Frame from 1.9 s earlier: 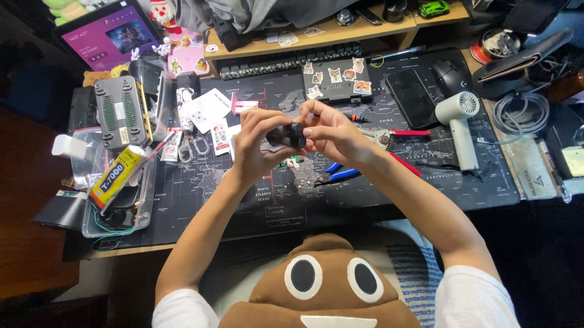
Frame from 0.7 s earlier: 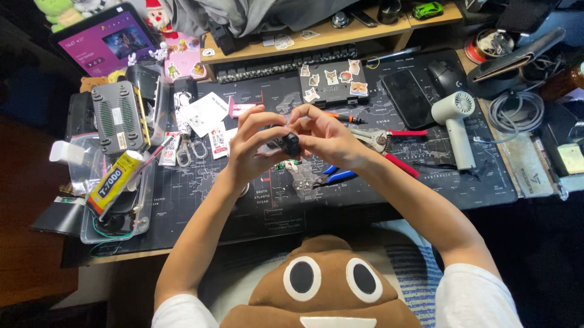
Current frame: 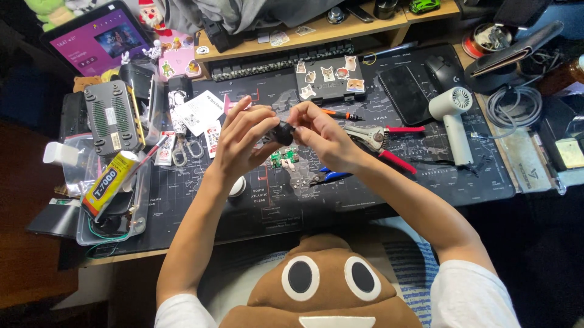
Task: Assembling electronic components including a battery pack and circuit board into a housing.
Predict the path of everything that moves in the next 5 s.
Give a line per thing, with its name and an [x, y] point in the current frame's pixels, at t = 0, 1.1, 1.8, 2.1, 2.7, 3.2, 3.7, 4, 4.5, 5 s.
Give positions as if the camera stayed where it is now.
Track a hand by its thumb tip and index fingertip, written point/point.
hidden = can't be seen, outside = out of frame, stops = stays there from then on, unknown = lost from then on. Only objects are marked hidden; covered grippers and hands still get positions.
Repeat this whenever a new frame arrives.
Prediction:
black two-cell battery pack: [280, 134] [280, 133] [281, 127] [240, 104] [279, 139] [279, 134] [281, 134] [258, 119] [277, 133] [284, 133]
left hand: [287, 141]/[280, 121] [285, 141]/[278, 116] [276, 128]/[276, 113] [247, 113]/[238, 97] [290, 154]/[280, 125] [294, 144]/[280, 119] [295, 144]/[283, 117] [275, 130]/[254, 105] [286, 138]/[270, 124] [290, 138]/[280, 125]
right hand: [296, 131]/[288, 123] [297, 128]/[294, 131] [299, 140]/[296, 140] [379, 126]/[363, 127] [309, 130]/[307, 124] [299, 134]/[293, 129] [303, 145]/[297, 144] [300, 166]/[300, 165] [310, 115]/[297, 120] [297, 140]/[292, 139]

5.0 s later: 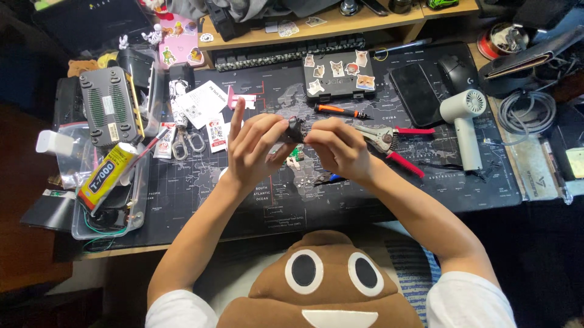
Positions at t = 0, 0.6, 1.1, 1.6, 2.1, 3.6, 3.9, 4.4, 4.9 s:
black two-cell battery pack: [293, 130] [259, 118] [280, 128] [292, 137] [294, 138] hidden hidden [282, 138] [279, 134]
left hand: [299, 135]/[289, 122] [276, 130]/[254, 103] [293, 142]/[277, 115] [305, 148]/[296, 119] [306, 147]/[302, 120] [301, 130]/[290, 106] [284, 172]/[283, 144] [297, 150]/[292, 125] [289, 155]/[283, 123]
right hand: [307, 138]/[301, 138] [318, 125]/[317, 134] [315, 115]/[318, 118] [309, 127]/[307, 124] [314, 124]/[313, 124] [253, 101]/[249, 96] [302, 143]/[290, 132] [329, 97]/[325, 108] [311, 110]/[302, 109]

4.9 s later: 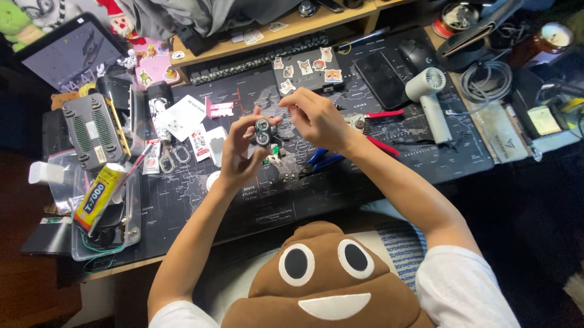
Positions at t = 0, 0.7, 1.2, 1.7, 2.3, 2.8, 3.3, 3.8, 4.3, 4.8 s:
black two-cell battery pack: [262, 133] [273, 140] [276, 145] [272, 144] [277, 146] [282, 157] [282, 160] [279, 151] [284, 146] [274, 145]
left hand: [274, 150]/[264, 122] [280, 153]/[280, 125] [277, 149]/[277, 129] [266, 144]/[274, 125] [278, 162]/[276, 131] [284, 172]/[289, 142] [282, 173]/[286, 151] [284, 169]/[283, 134] [285, 151]/[279, 137] [272, 150]/[271, 134]
right hand: [290, 108]/[281, 108] [281, 132]/[274, 130] [282, 137]/[281, 131] [281, 135]/[275, 134] [281, 142]/[273, 126] [285, 155]/[277, 145] [286, 157]/[278, 152] [287, 151]/[283, 143] [286, 147]/[284, 140] [278, 155]/[278, 137]

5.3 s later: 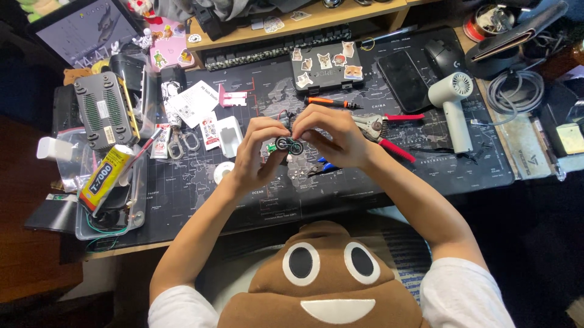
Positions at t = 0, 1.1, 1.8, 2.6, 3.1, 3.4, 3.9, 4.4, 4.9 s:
black two-cell battery pack: [288, 146] [283, 143] [274, 138] [283, 135] [280, 133] [285, 122] [282, 116] [274, 121] [276, 117]
left hand: [286, 150]/[286, 132] [274, 140]/[288, 127] [262, 131]/[280, 118] [272, 135]/[279, 118] [283, 138]/[282, 121] [283, 136]/[287, 131] [278, 127]/[290, 133] [285, 127]/[266, 106] [270, 129]/[269, 117]
right hand: [299, 131]/[291, 138] [296, 138]/[287, 139] [291, 134]/[285, 133] [302, 127]/[297, 123] [304, 113]/[300, 116] [308, 103]/[297, 113] [287, 144]/[280, 127] [287, 134]/[280, 127] [291, 126]/[282, 122]

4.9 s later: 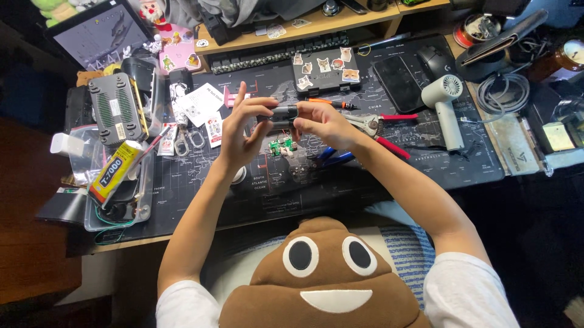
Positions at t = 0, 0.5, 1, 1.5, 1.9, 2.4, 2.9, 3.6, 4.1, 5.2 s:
left hand: [274, 124]/[273, 114] [266, 117]/[271, 118] [267, 118]/[265, 119] [271, 119]/[271, 118] [274, 118]/[267, 120] [270, 114]/[264, 116] [263, 109]/[259, 113] [262, 108]/[258, 111] [265, 109]/[262, 110] [268, 108]/[261, 97]

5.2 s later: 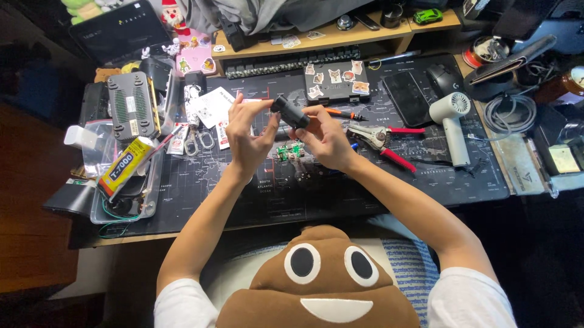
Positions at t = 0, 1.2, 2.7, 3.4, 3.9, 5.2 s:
black two-cell battery pack: [290, 113] [297, 131] [286, 111] [289, 118] [273, 113] [297, 120]
left hand: [280, 113]/[274, 102] [291, 131]/[293, 125] [283, 114]/[279, 108] [286, 115]/[286, 112] [267, 105]/[270, 107] [304, 132]/[297, 113]
right hand: [295, 132]/[296, 117] [317, 115]/[300, 102] [296, 166]/[301, 168] [302, 157]/[305, 159] [427, 84]/[427, 66] [303, 119]/[305, 117]

